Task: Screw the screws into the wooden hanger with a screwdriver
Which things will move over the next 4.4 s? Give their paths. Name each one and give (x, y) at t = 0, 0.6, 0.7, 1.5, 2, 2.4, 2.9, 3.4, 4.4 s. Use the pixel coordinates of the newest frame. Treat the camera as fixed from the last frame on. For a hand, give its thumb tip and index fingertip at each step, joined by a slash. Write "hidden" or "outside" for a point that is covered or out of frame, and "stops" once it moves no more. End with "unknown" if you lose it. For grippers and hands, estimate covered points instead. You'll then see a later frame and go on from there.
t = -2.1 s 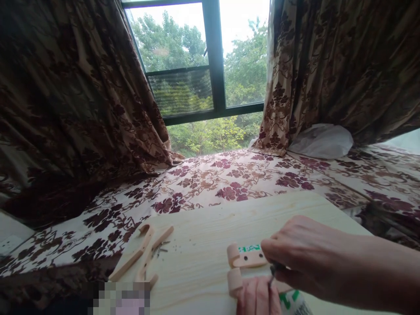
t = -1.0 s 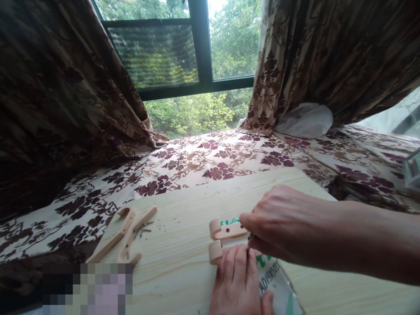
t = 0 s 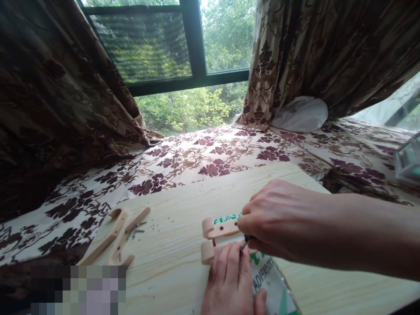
small dark-handled screwdriver: (246, 241) (242, 247) (242, 245) (240, 251) hidden hidden hidden hidden hidden
right hand: (252, 240)/(264, 242) (252, 236)/(256, 248) (253, 239)/(252, 246) (254, 240)/(258, 253) (251, 241)/(259, 256) (256, 239)/(260, 256) (258, 242)/(253, 258) (257, 241)/(261, 256) (249, 241)/(258, 259)

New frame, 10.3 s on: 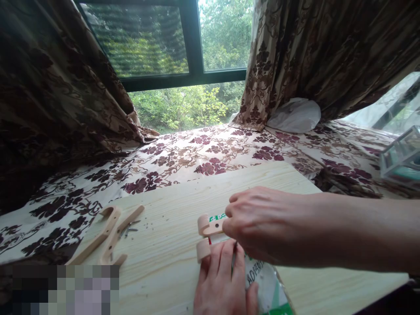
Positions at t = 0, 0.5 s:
small dark-handled screwdriver: (236, 244) (237, 232)
right hand: (245, 237)/(251, 248) (249, 228)/(254, 234)

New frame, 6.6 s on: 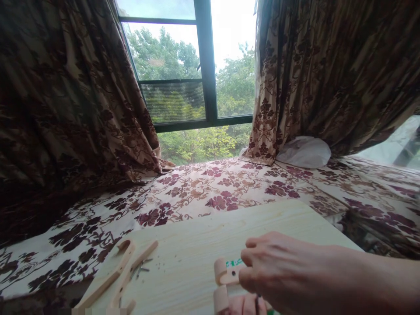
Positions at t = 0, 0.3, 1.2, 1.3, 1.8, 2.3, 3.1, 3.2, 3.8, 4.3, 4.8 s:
small dark-handled screwdriver: (257, 298) (260, 288) (260, 291) (261, 286) (260, 285) (260, 285) (264, 283) (261, 288) (260, 277) (263, 280) (261, 287)
right hand: (264, 293)/(257, 299) (269, 278)/(273, 283) (268, 278)/(277, 293) (270, 275)/(282, 291) (268, 275)/(277, 290) (270, 278)/(280, 289) (276, 276)/(278, 289) (275, 279)/(279, 294) (272, 265)/(279, 277) (278, 269)/(282, 282) (271, 276)/(280, 290)

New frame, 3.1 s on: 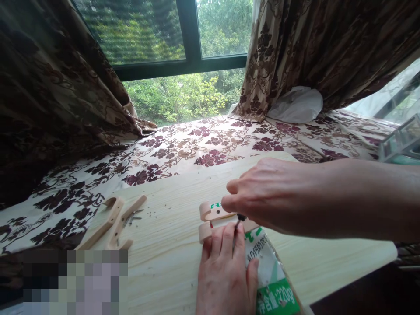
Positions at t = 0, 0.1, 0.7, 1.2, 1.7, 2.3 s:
right hand: (253, 211)/(254, 221) (251, 214)/(254, 225) (250, 203)/(255, 212) (256, 206)/(258, 215) (248, 212)/(256, 221) (249, 212)/(257, 219)

